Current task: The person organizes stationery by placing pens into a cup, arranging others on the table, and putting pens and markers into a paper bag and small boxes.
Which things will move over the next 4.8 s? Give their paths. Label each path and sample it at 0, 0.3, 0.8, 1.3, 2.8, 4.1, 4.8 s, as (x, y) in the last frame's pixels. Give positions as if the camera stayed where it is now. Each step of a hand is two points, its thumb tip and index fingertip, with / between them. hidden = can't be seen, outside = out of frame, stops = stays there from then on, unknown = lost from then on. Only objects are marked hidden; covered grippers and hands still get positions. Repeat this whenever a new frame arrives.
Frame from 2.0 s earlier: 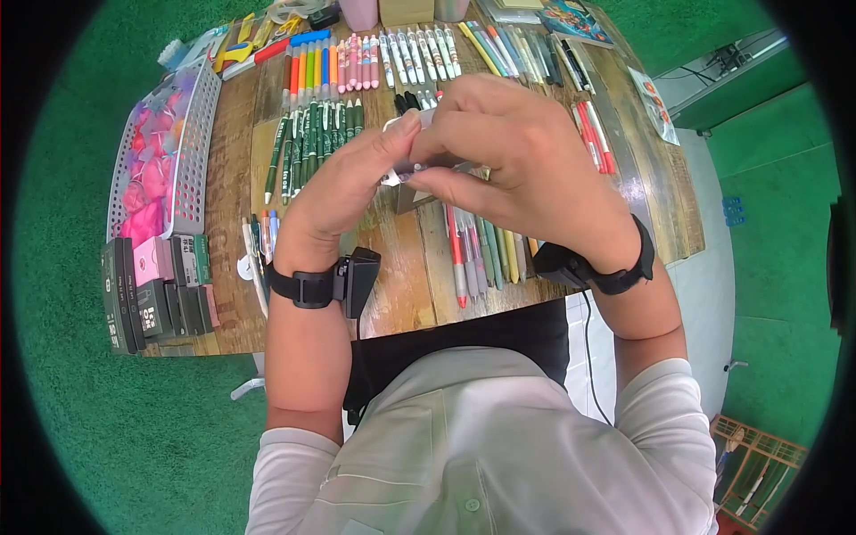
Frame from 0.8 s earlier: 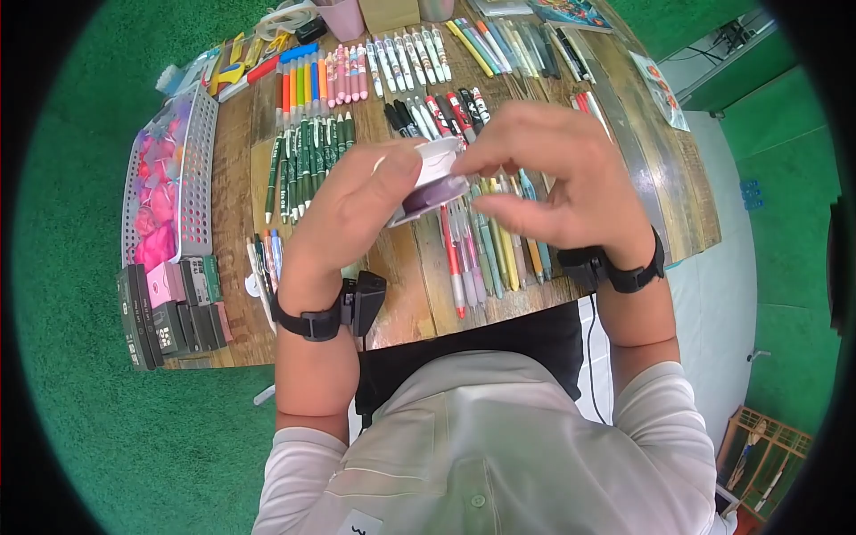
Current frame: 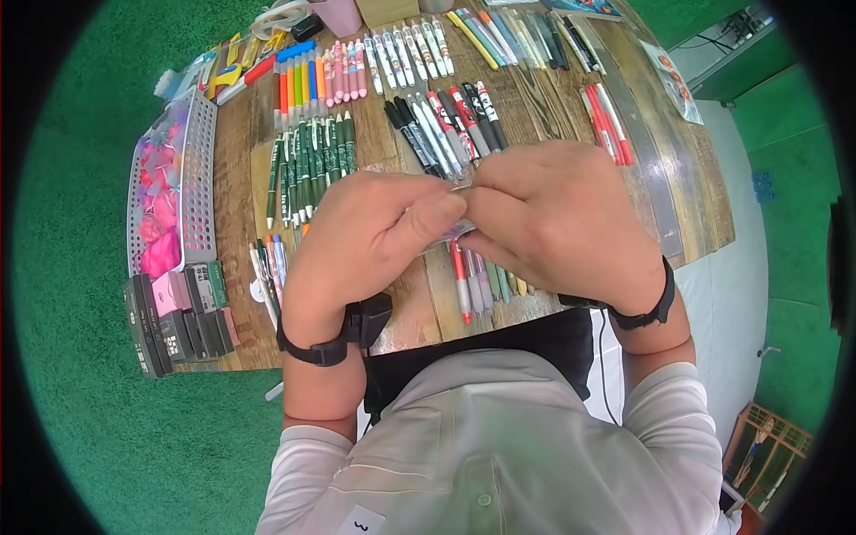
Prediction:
dark green pen box: (452, 221) (436, 230) (424, 213) (422, 214) (371, 201) (372, 201) (375, 209)
lavender pen: (459, 230) (446, 242) (441, 222) (506, 229) (377, 179) (376, 175) (380, 182)
left hand: (463, 205)/(450, 205) (446, 189)/(444, 208) (405, 178)/(445, 188) (403, 185)/(442, 191) (296, 119)/(401, 131) (351, 140)/(407, 140) (363, 146)/(415, 144)
right hand: (483, 224)/(502, 214) (469, 247)/(492, 225) (474, 226)/(494, 206) (609, 249)/(638, 202) (480, 161)/(441, 124) (530, 174)/(531, 166) (548, 203)/(564, 193)

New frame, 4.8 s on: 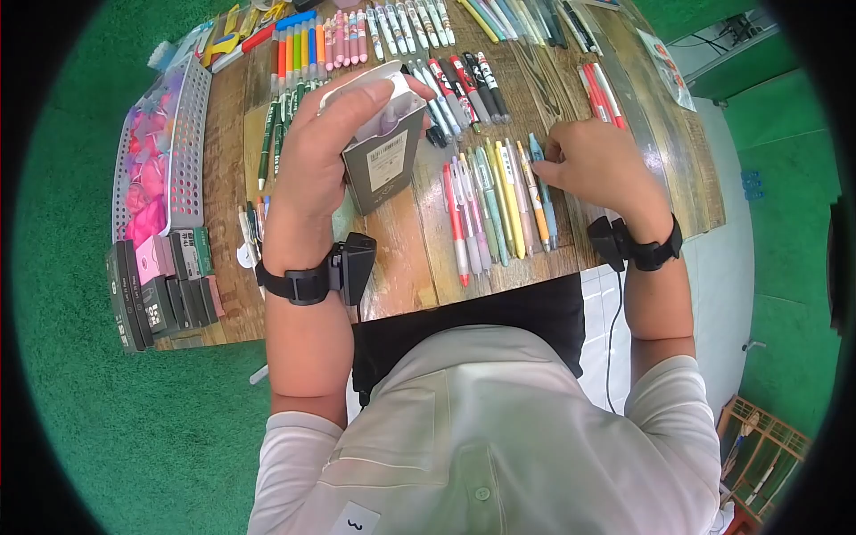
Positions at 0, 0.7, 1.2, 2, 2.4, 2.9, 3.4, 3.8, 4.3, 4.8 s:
light blue pen: (544, 191) (503, 42) (350, 116) (379, 125) (373, 126) (376, 125) (379, 123) (379, 125) (378, 135) hidden
orange and white patterned pen: (534, 197) (534, 197) (534, 197) (549, 187) (597, 65) (388, 95) (370, 129) (371, 130) (370, 139) hidden
pale pinkish-gray pen: (520, 198) (520, 198) (520, 198) (520, 198) (520, 198) (520, 198) (520, 198) (542, 180) (492, 37) (370, 133)
left hand: (376, 83)/(424, 91) (337, 54)/(432, 92) (344, 67)/(413, 87) (344, 57)/(438, 98) (346, 58)/(436, 99) (348, 74)/(409, 85) (343, 59)/(436, 102) (346, 59)/(437, 100) (342, 75)/(429, 98) (326, 78)/(411, 107)
right hand: (547, 166)/(562, 158) (596, 27)/outside (419, 107)/(395, 73) (541, 177)/(557, 170) (617, 42)/(607, 39) (410, 110)/(411, 82) (524, 125)/(529, 120) (533, 168)/(554, 165) (552, 63)/(534, 28) (410, 142)/(385, 104)

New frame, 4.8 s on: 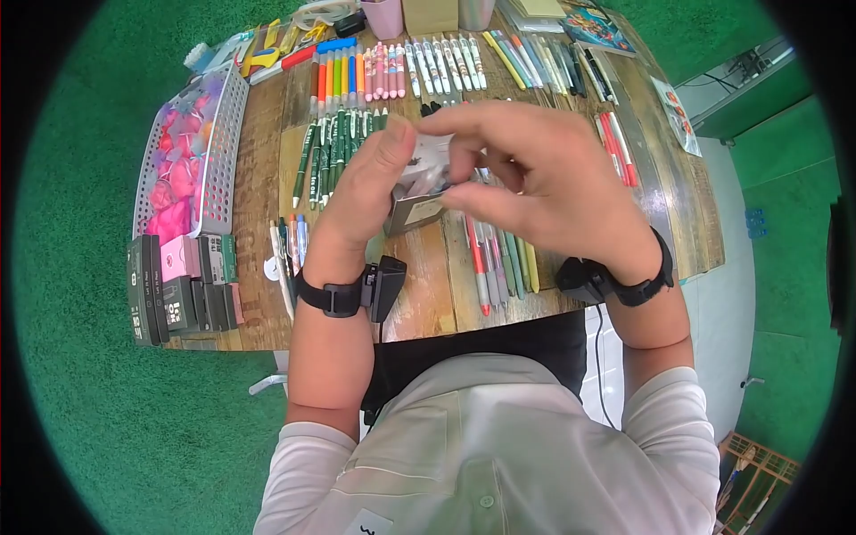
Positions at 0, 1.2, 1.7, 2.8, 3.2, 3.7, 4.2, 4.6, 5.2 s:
dark green pen box: (421, 194) (425, 188) (421, 175) (413, 185) (415, 181) stops
light blue pen: hidden (425, 206) (426, 168) hidden hidden hidden hidden hidden hidden
orange and white patterned pen: hidden (413, 201) (413, 166) hidden hidden hidden hidden hidden hidden
pale pinkish-gray pen: (431, 177) (441, 191) hidden hidden hidden hidden hidden hidden hidden
left hand: (392, 119)/(455, 152) (397, 177)/(482, 189) (403, 105)/(443, 137) (383, 167)/(397, 142) (386, 152)/(399, 126) (396, 141)/(403, 127) (403, 164)/(406, 146) stops
right hand: (462, 188)/(445, 152) (522, 186)/(520, 177) (450, 152)/(458, 139) (442, 161)/(421, 139) (436, 146)/(422, 129) (438, 137)/(429, 130) (434, 167)/(431, 142) (442, 164)/(440, 136) (443, 157)/(448, 143)

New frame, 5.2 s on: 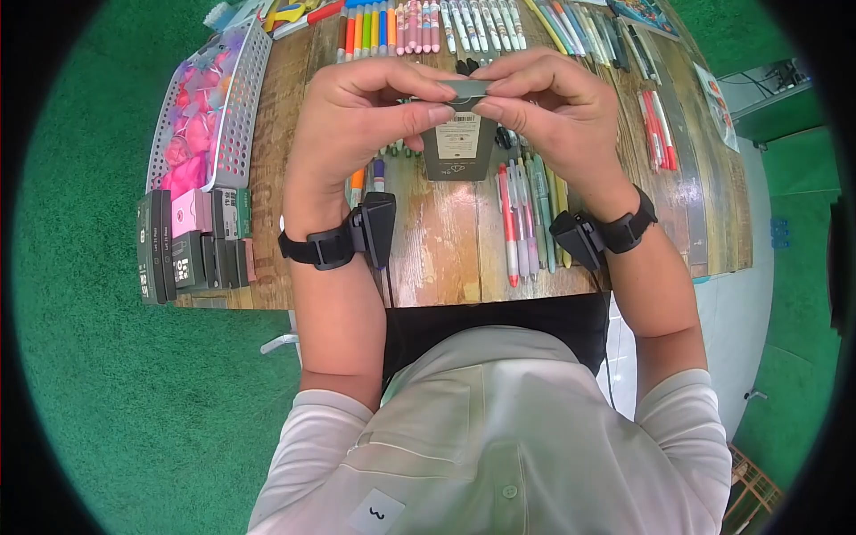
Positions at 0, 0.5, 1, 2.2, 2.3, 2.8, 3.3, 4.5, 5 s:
dark green pen box: (457, 134) (461, 150) (485, 168) (543, 76) (552, 72) (516, 50) (499, 49) (542, 114) (506, 67)
left hand: (441, 111)/(446, 94) (444, 147)/(443, 133) (481, 147)/(479, 112) (452, 34)/(471, 26) (465, 36)/(480, 28) (476, 106)/(478, 28) (422, 42)/outside (563, 197)/(578, 67) (547, 132)/(552, 11)
right hand: (483, 108)/(489, 94) (488, 140)/(506, 126) (489, 143)/(498, 120) (659, 50)/(555, 57) (664, 50)/(564, 56) (599, 25)/outside (575, 39)/outside (524, 68)/(509, 33) (502, 145)/(495, 48)

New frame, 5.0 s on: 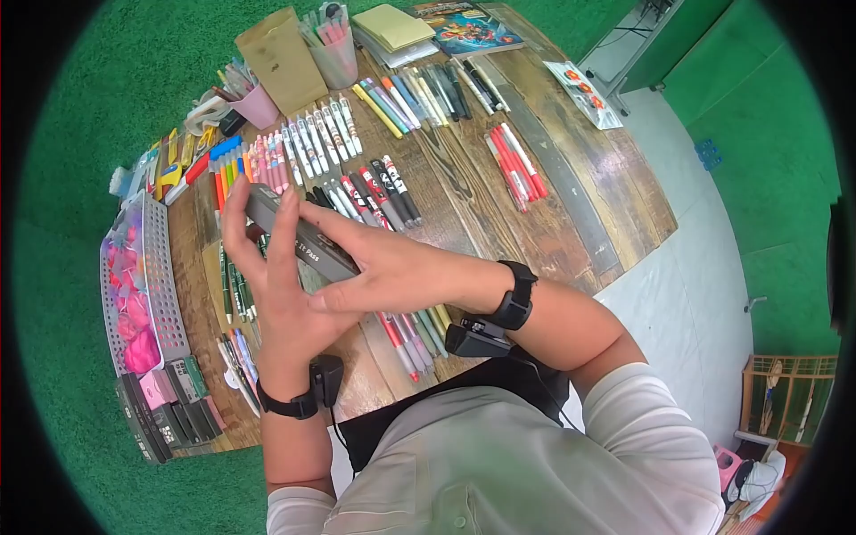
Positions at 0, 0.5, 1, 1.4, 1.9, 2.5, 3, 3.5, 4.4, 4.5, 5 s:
dark green pen box: (302, 235) (294, 230) (412, 72) (528, 65) (514, 80) (514, 78) (518, 82) (519, 81) stops
left hand: (365, 267)/(296, 185) (356, 293)/(245, 195) (347, 281)/(262, 196) (330, 264)/(299, 210) (336, 263)/(324, 224) (345, 266)/(340, 234) stops
right hand: (323, 307)/(305, 200) (312, 297)/(290, 198) (406, 142)/(426, 47) (526, 91)/(547, 54) (519, 106)/(538, 76) (519, 103)/(539, 79) (543, 116)/(534, 86) (532, 113)/(535, 87) (540, 109)/(536, 86) (540, 108)/(534, 85) (546, 102)/(533, 82)

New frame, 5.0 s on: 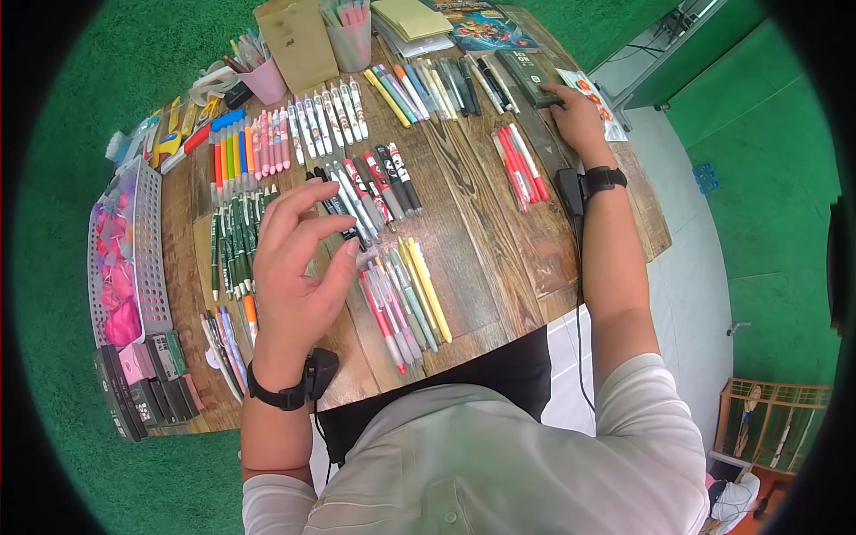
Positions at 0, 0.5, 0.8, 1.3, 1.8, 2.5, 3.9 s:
right hand: (556, 108)/(545, 87) (557, 106)/(552, 83) (560, 106)/(556, 81) (581, 98)/(575, 85) (561, 117)/(549, 107) (550, 95)/(563, 80) (550, 107)/(549, 85)

